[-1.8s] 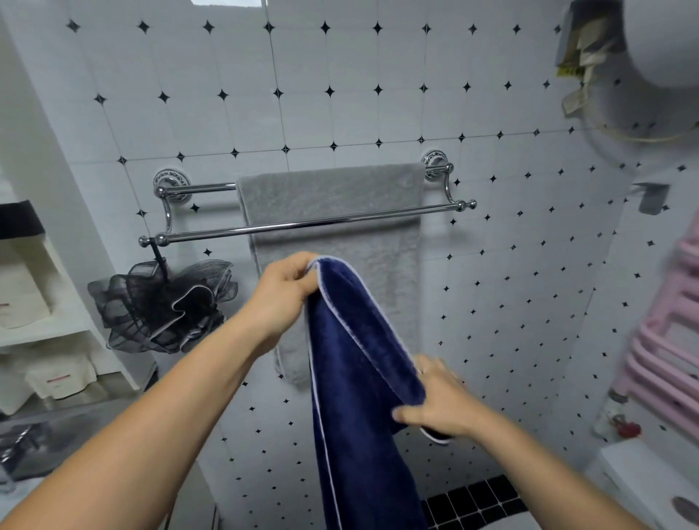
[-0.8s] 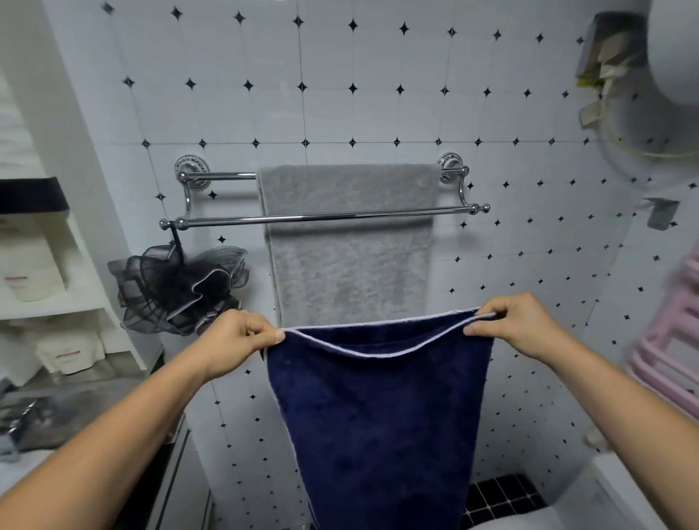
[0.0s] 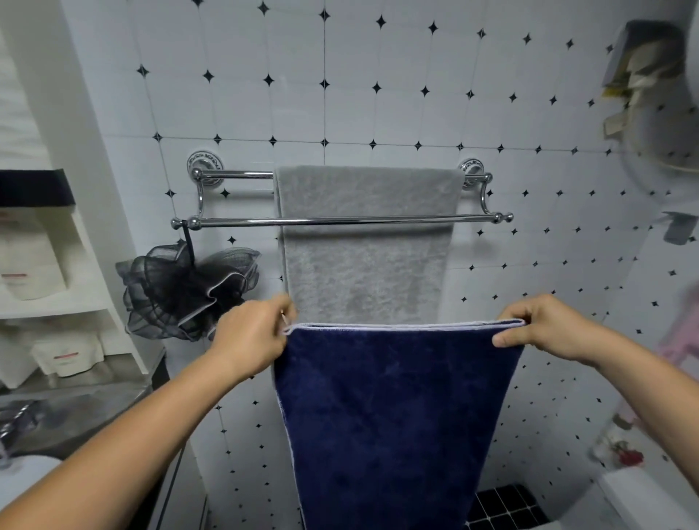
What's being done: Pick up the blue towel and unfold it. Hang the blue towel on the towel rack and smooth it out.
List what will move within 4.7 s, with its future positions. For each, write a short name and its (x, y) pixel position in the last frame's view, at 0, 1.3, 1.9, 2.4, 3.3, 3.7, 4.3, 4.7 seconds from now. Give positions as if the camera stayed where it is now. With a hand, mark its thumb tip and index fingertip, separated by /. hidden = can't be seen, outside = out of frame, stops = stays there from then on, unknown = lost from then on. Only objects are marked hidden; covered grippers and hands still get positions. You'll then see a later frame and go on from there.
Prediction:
dark blue towel with white trim: (391, 424) (385, 359) (376, 293) (369, 290) (376, 309) (381, 319) (387, 331) (389, 366)
left hand: (277, 337)/(287, 326) (303, 304)/(304, 299) (298, 232)/(301, 220) (314, 211)/(304, 210) (307, 229)/(301, 249) (307, 296)/(296, 318) (315, 448)/(301, 485) (318, 508)/outside
right hand: (495, 345)/(503, 342) (465, 287)/(459, 285) (451, 232)/(455, 219) (448, 216)/(452, 215) (463, 227)/(458, 241) (466, 296)/(460, 311) (499, 434)/(493, 457) (494, 496)/(499, 516)

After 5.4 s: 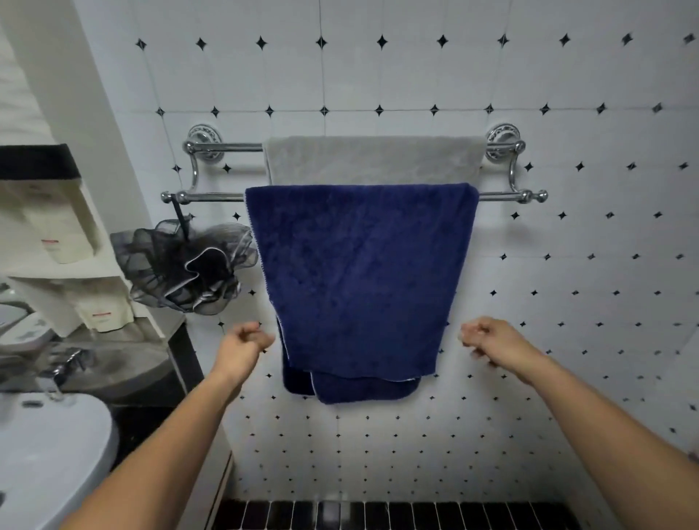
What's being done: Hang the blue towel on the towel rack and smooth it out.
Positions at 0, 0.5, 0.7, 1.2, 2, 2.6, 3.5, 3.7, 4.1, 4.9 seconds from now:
dark blue towel with white trim: (358, 286) (364, 285) (364, 292) (367, 290) (370, 296) (366, 279) (365, 288) (372, 292) (371, 304) (379, 292)
left hand: (273, 339)/(261, 331) (271, 214)/(265, 224) (277, 212)/(270, 211) (243, 212)/(256, 225) (262, 204)/(271, 206) (275, 195)/(267, 202) (279, 224)/(273, 222) (283, 241)/(274, 235) (271, 192)/(283, 200) (300, 201)/(296, 204)
right hand: (458, 334)/(463, 337) (458, 210)/(466, 233) (461, 203)/(464, 220) (465, 205)/(464, 214) (494, 189)/(493, 192) (474, 202)/(475, 193) (471, 252)/(469, 242) (472, 269)/(468, 263) (472, 248)/(488, 254) (488, 163)/(490, 172)

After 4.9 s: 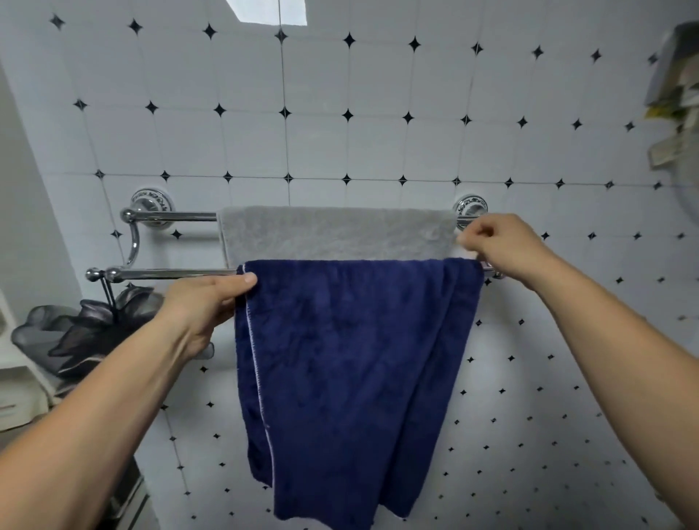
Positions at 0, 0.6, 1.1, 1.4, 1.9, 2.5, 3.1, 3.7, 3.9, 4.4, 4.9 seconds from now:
dark blue towel with white trim: (349, 382) (346, 382) (338, 379) (336, 380) (347, 384) (338, 378) (352, 390) (350, 379) (344, 374) (351, 377) (346, 368)
left hand: (257, 280)/(253, 281) (227, 255)/(228, 274) (245, 263)/(240, 265) (237, 259)/(229, 269) (255, 361)/(254, 359) (242, 290)/(240, 302) (243, 313)/(234, 324) (233, 270)/(232, 290) (233, 268)/(225, 289) (247, 329)/(231, 336) (260, 322)/(241, 300)
right hand: (461, 239)/(464, 249) (473, 334)/(476, 334) (478, 272)/(467, 265) (505, 274)/(509, 270) (427, 437)/(423, 415) (434, 317)/(431, 312) (453, 315)/(449, 308) (467, 277)/(469, 283) (463, 280)/(463, 286) (449, 341)/(449, 333) (436, 327)/(442, 302)

